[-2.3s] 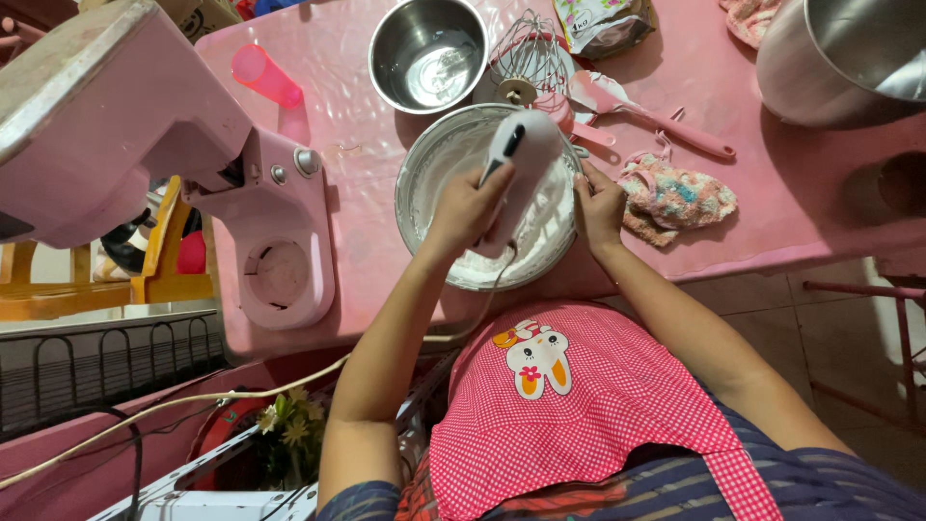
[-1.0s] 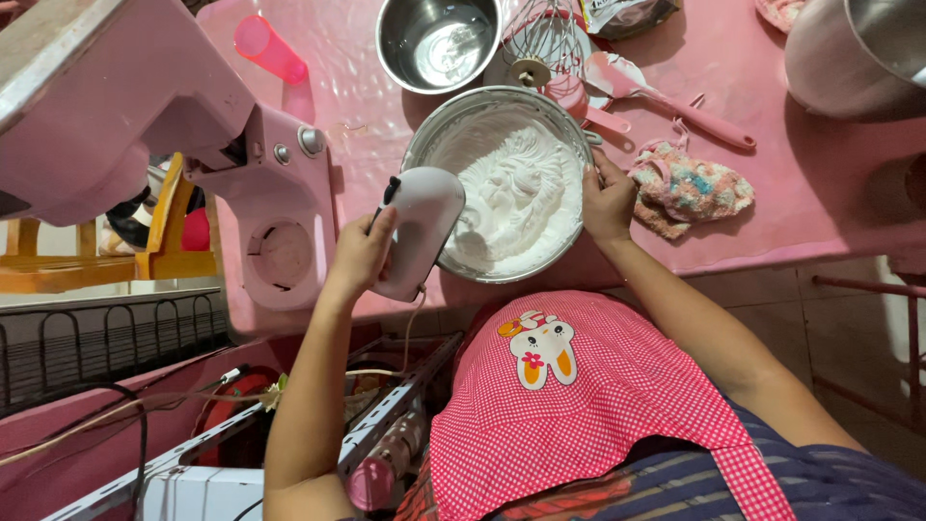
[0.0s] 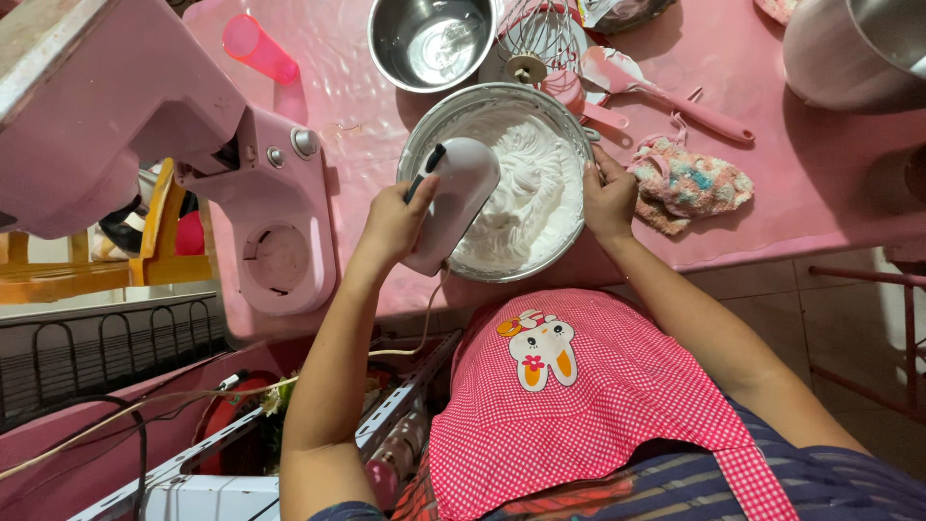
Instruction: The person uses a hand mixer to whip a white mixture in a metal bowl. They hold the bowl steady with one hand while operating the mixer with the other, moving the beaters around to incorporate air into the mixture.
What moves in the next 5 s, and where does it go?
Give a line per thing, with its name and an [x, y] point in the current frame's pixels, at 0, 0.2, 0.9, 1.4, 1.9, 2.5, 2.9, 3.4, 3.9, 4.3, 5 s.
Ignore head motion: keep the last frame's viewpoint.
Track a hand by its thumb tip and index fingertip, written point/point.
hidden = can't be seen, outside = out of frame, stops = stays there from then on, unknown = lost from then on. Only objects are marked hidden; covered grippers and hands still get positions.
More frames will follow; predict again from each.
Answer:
pale pink electric hand mixer: [451, 200] [458, 194] [467, 159] [484, 159] [493, 177] [444, 202] [444, 181] [469, 175] [466, 209] [440, 204] [444, 201]
left hand: [439, 180]/[426, 215] [452, 176]/[436, 207] [461, 133]/[451, 174] [467, 123]/[466, 159] [488, 138]/[474, 186] [440, 172]/[422, 204] [430, 153]/[418, 182] [457, 145]/[448, 184] [461, 178]/[444, 212] [432, 176]/[411, 205] [437, 174]/[421, 205]
right hand: [589, 160]/[588, 140] [589, 161]/[589, 140] [590, 162]/[588, 141] [589, 163]/[588, 142] [589, 162]/[588, 140] [590, 163]/[590, 142] [590, 161]/[590, 141] [591, 162]/[590, 140] [589, 160]/[588, 137] [589, 160]/[589, 139] [518, 194]/[512, 176]

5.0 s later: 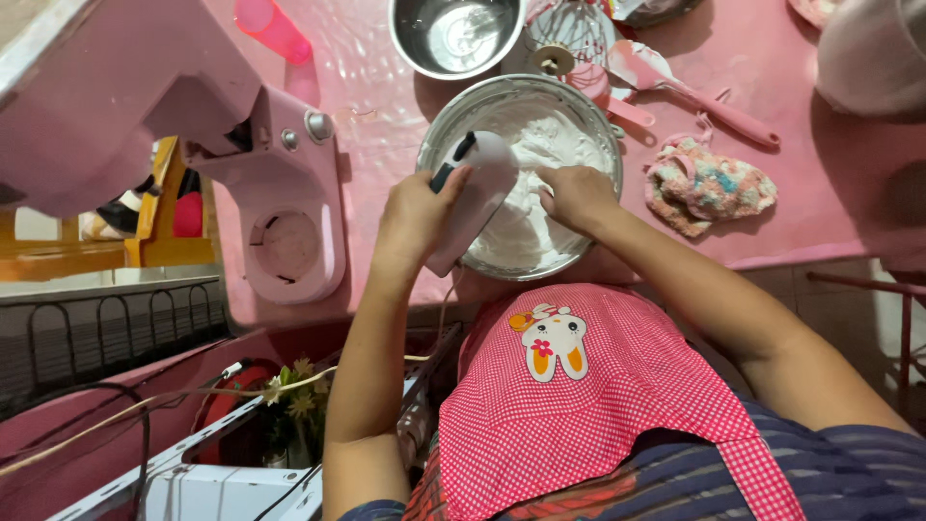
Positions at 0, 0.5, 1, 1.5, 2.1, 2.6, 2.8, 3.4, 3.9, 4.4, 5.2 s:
pale pink electric hand mixer: [472, 195] [468, 196] [466, 198] [469, 203] [481, 212] [500, 225] [492, 238] [547, 151] [466, 168] [462, 248] [489, 142]
left hand: [467, 168]/[445, 199] [465, 170]/[444, 200] [461, 179]/[443, 212] [453, 185]/[444, 223] [460, 190]/[459, 236] [468, 201]/[474, 243] [464, 211]/[468, 258] [541, 140]/[523, 169] [488, 151]/[448, 172] [444, 229]/[436, 254] [483, 127]/[465, 139]
right hand: [540, 190]/[533, 171] [539, 182]/[532, 164] [609, 172]/[606, 160] [701, 191]/[708, 180] [705, 192]/[729, 188] [614, 170]/[611, 153] [599, 167]/[596, 153] [603, 160]/[592, 160] [609, 161]/[602, 146] stops

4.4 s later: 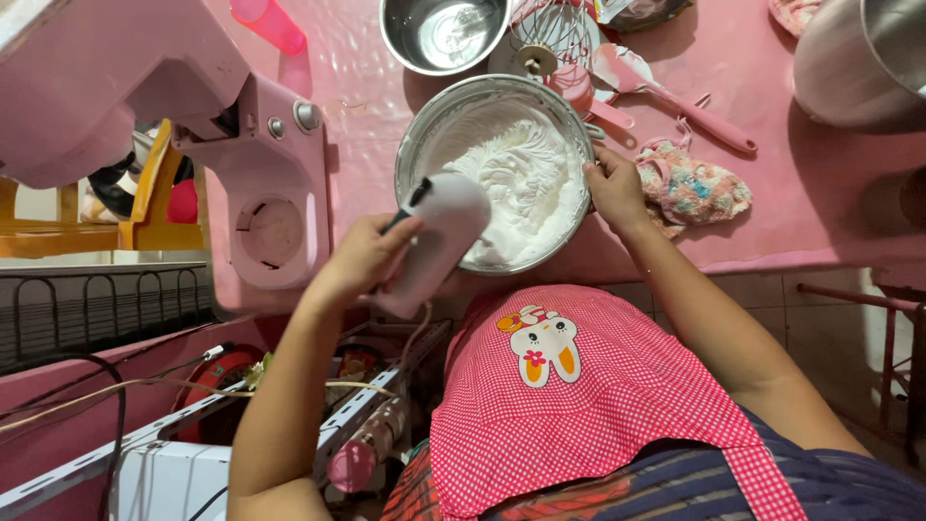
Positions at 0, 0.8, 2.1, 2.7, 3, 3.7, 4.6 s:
pale pink electric hand mixer: [435, 240] [466, 138] [483, 222] [517, 180] [509, 180] [472, 229] [509, 194]
left hand: [418, 220]/[410, 245] [458, 123]/[443, 135] [479, 203]/[464, 230] [525, 157]/[504, 185] [508, 144]/[495, 180] [462, 206]/[453, 239] [515, 165]/[496, 201]
right hand: [589, 160]/[584, 148] [585, 166]/[584, 147] [577, 167]/[584, 133] [560, 186]/[570, 134] [529, 190]/[533, 110] [499, 232]/[507, 165] [592, 187]/[594, 157]

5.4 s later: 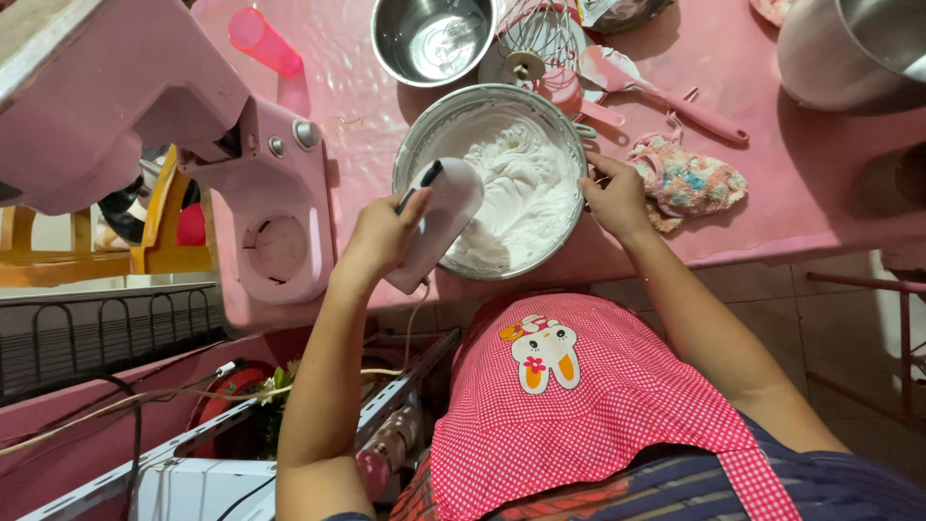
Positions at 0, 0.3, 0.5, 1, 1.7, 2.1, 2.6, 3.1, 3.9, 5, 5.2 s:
pale pink electric hand mixer: [435, 220] [432, 212] [430, 206] [439, 202] [450, 193] [449, 184] [469, 204] [457, 242] [466, 134] [518, 173] [518, 148]
left hand: [432, 194]/[417, 229] [420, 191]/[411, 228] [415, 182]/[409, 220] [423, 175]/[415, 213] [438, 169]/[428, 210] [428, 149]/[429, 193] [460, 169]/[448, 215] [454, 222]/[440, 254] [463, 118]/[449, 132] [516, 161]/[507, 184] [513, 126]/[513, 151]
right hand: [582, 179]/[584, 151] [580, 178]/[583, 150] [581, 178]/[583, 150] [582, 179]/[584, 151] [582, 178]/[585, 149] [583, 178]/[586, 150] [583, 177]/[588, 149] [584, 171]/[588, 145] [577, 194]/[583, 183] [571, 207]/[580, 202] [569, 210]/[580, 203]

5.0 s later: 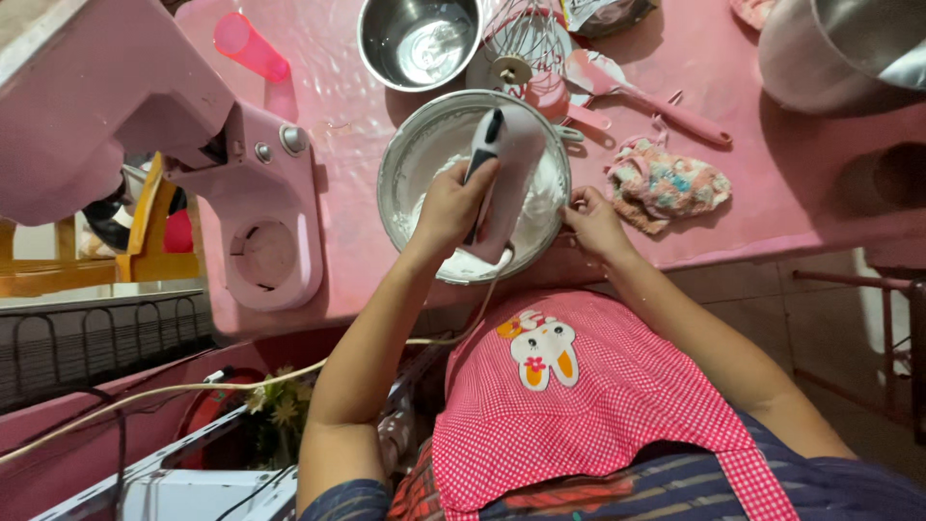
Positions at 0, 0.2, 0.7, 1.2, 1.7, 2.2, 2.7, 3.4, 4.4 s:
pale pink electric hand mixer: [502, 178] [500, 154] [526, 217] [480, 131] [418, 232] [475, 204] [476, 158] [478, 236] [436, 192]
metal bowl of white mixture: [475, 187] [475, 191] [479, 187] [474, 190] [463, 203] [463, 201] [476, 184] [482, 183] [485, 183]
left hand: [500, 166]/[492, 190] [496, 132]/[496, 157] [524, 197]/[521, 219] [496, 115]/[490, 127] [426, 209]/[413, 231] [474, 187]/[473, 207] [456, 138]/[462, 163] [471, 221]/[470, 234] [413, 166]/[419, 197]
right hand: [557, 211]/[566, 206] [555, 215]/[566, 207] [546, 232]/[561, 218] [552, 224]/[566, 217] [546, 228]/[555, 220] [546, 228]/[554, 220] [556, 217]/[565, 211] [564, 211]/[574, 204] [568, 207]/[577, 200]

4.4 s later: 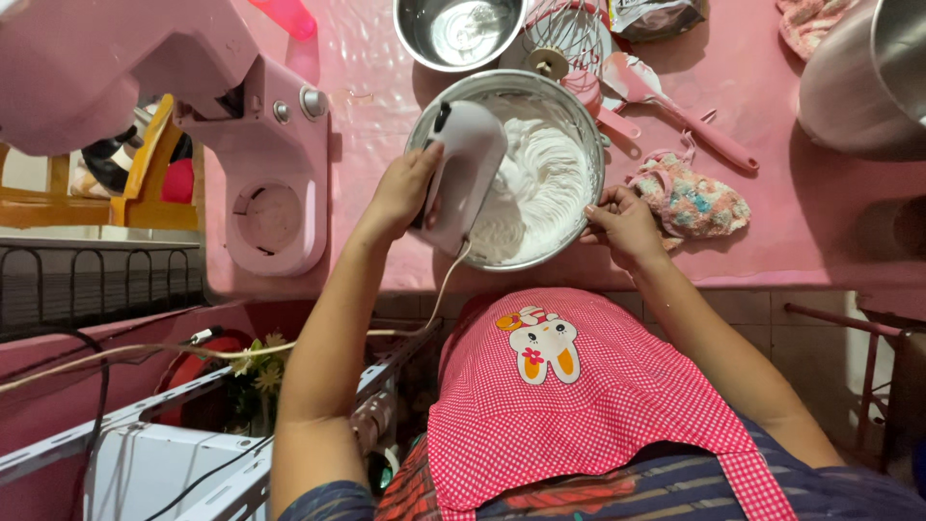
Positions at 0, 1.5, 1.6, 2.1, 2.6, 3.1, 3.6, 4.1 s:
left hand: [439, 143]/[440, 177] [441, 165]/[433, 188] [434, 154]/[428, 180] [457, 143]/[447, 176] [461, 150]/[451, 177] [462, 153]/[451, 179] [457, 154]/[445, 180] [454, 154]/[443, 180]

